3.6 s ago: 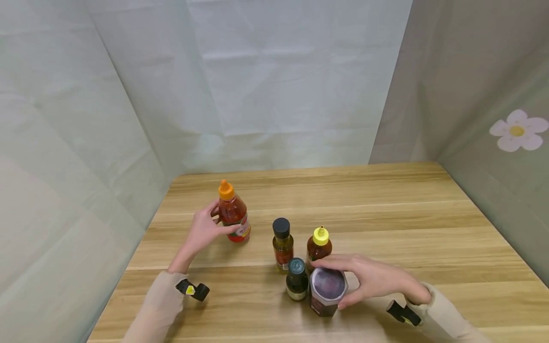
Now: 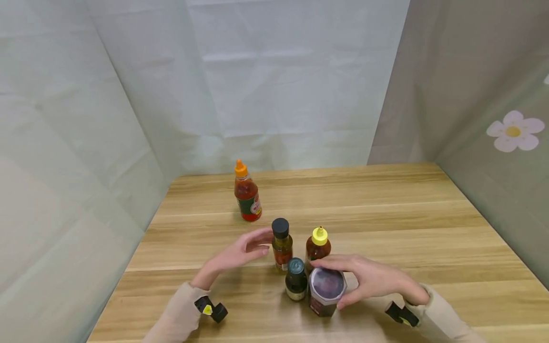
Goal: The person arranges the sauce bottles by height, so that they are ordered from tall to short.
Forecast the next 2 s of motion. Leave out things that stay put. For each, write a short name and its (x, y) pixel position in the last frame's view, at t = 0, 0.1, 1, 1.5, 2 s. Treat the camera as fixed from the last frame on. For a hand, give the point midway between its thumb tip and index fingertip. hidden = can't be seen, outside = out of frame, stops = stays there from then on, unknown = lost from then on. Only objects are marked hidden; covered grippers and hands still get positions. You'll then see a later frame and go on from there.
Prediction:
yellow oil bottle with black cap: (282, 246) (282, 246) (281, 244) (279, 233) (276, 219)
left hand: (263, 241) (265, 245) (275, 250) (271, 238) (269, 220)

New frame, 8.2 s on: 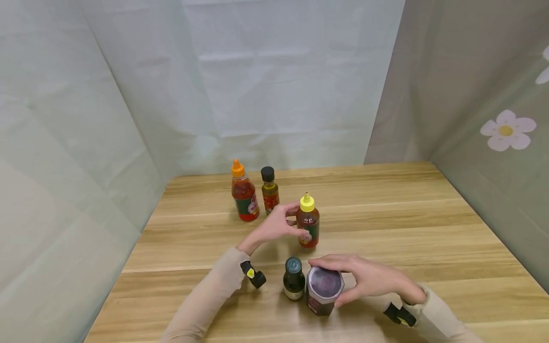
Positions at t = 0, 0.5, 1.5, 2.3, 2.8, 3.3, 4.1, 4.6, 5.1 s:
small sauce bottle with yellow cap: (308, 223) (300, 208) (297, 198) stops
left hand: (301, 220) (293, 204) (289, 193) (289, 196) (283, 210) (282, 232) (286, 284) (287, 288) (284, 281)

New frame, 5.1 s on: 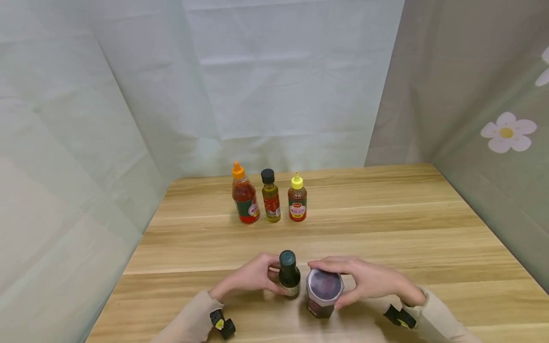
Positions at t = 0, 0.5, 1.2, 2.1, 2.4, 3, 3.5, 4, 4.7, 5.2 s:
small dark bottle with green cap: (289, 274) (294, 243) (309, 219) (323, 203) stops
dark jar with purple lid: (323, 292) (323, 292) (323, 292) (323, 292) (323, 292) (324, 292) (324, 289) (327, 273) (331, 254) (334, 243)
left hand: (283, 283) (289, 250) (302, 225) (317, 207) stops
right hand: (312, 285) (312, 285) (312, 287) (312, 286) (312, 286) (310, 286) (311, 283) (315, 266) (321, 244) (324, 233)

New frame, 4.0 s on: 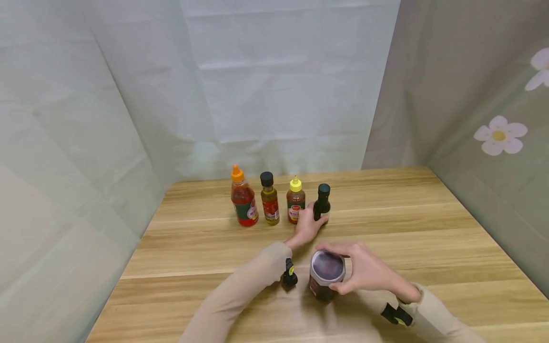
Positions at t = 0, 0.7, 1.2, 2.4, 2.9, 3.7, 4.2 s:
dark jar with purple lid: (326, 274) (330, 255) (333, 245) (339, 229) (344, 219) (346, 208) (345, 206)
right hand: (314, 267) (320, 245) (322, 234) (329, 217) (335, 208) (337, 196) (337, 194)

